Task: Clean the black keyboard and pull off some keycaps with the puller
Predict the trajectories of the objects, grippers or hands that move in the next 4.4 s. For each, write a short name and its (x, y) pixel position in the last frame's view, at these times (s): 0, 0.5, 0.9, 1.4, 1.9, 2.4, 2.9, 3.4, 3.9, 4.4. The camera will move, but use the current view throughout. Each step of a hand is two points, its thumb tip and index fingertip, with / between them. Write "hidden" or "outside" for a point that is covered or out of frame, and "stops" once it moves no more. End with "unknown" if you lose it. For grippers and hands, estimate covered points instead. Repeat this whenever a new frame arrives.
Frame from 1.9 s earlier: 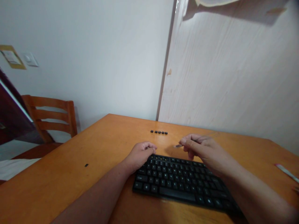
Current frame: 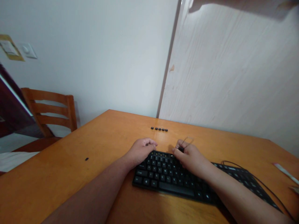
wire keycap puller with black handle: (181, 149) (182, 147) (181, 148) (180, 147) (180, 148) (181, 147) (183, 146) (184, 143) (180, 149) (176, 155)
small black keycap: hidden hidden hidden hidden hidden hidden (173, 155) (169, 148) (164, 149) (164, 149)
left hand: (156, 147)/(157, 148) (156, 147)/(157, 148) (156, 147)/(157, 148) (156, 147)/(157, 148) (157, 147)/(158, 150) (157, 147)/(158, 150) (157, 149)/(157, 153) (158, 148)/(159, 149) (165, 150)/(164, 151) (163, 150)/(164, 152)
right hand: (173, 149)/(178, 154) (173, 149)/(177, 153) (173, 150)/(177, 155) (172, 149)/(176, 153) (172, 149)/(176, 153) (173, 148)/(175, 153) (176, 146)/(180, 153) (173, 142)/(175, 148) (170, 147)/(166, 152) (167, 154)/(165, 151)

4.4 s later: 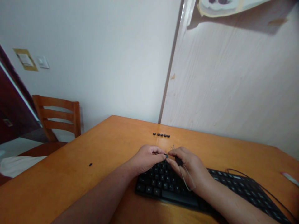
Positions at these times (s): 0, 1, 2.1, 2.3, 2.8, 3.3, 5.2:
wire keycap puller with black handle: (179, 162) (185, 136) (176, 135) (176, 136) (176, 135) (176, 135) (212, 142)
small black keycap: (166, 156) (178, 137) (172, 136) (172, 137) (172, 136) (172, 136) (174, 138)
left hand: (166, 157)/(166, 158) (156, 143)/(158, 151) (159, 147)/(158, 155) (160, 147)/(159, 156) (160, 148)/(158, 157) (160, 148)/(158, 156) (174, 159)/(165, 152)
right hand: (170, 161)/(168, 157) (181, 138)/(180, 139) (174, 137)/(173, 137) (174, 137)/(173, 137) (174, 137)/(172, 137) (173, 137)/(173, 137) (200, 138)/(201, 147)

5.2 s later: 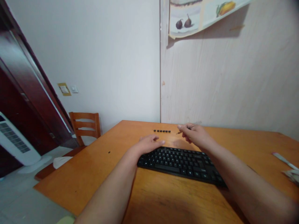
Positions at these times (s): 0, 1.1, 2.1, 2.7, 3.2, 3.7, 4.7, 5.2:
wire keycap puller with black handle: (188, 128) (181, 134) (175, 142) (175, 142) (178, 141) (179, 140) (176, 138) (173, 142)
small black keycap: hidden hidden hidden hidden hidden (171, 149) (166, 142) (165, 143)
left hand: (164, 144)/(160, 142) (168, 176)/(168, 146) (170, 175)/(167, 147) (170, 176)/(168, 146) (169, 175)/(168, 147) (170, 176)/(168, 147) (167, 144)/(168, 144) (165, 144)/(163, 139)
right hand: (178, 126)/(182, 133) (173, 133)/(175, 142) (170, 142)/(173, 148) (169, 143)/(172, 147) (172, 142)/(176, 148) (173, 142)/(177, 147) (166, 137)/(170, 143) (168, 143)/(166, 140)

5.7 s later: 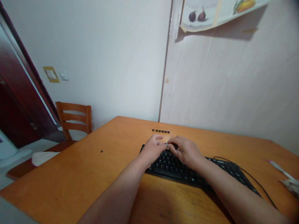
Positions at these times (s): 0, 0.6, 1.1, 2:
wire keycap puller with black handle: (176, 146) (186, 133) (180, 130) (176, 130)
small black keycap: (167, 144) (178, 134) (174, 133) (171, 132)
left hand: (167, 146)/(163, 138) (172, 183)/(170, 149) (171, 184)/(170, 148) (170, 184)/(169, 148)
right hand: (171, 146)/(169, 145) (180, 136)/(181, 137) (176, 134)/(176, 134) (173, 133)/(173, 133)

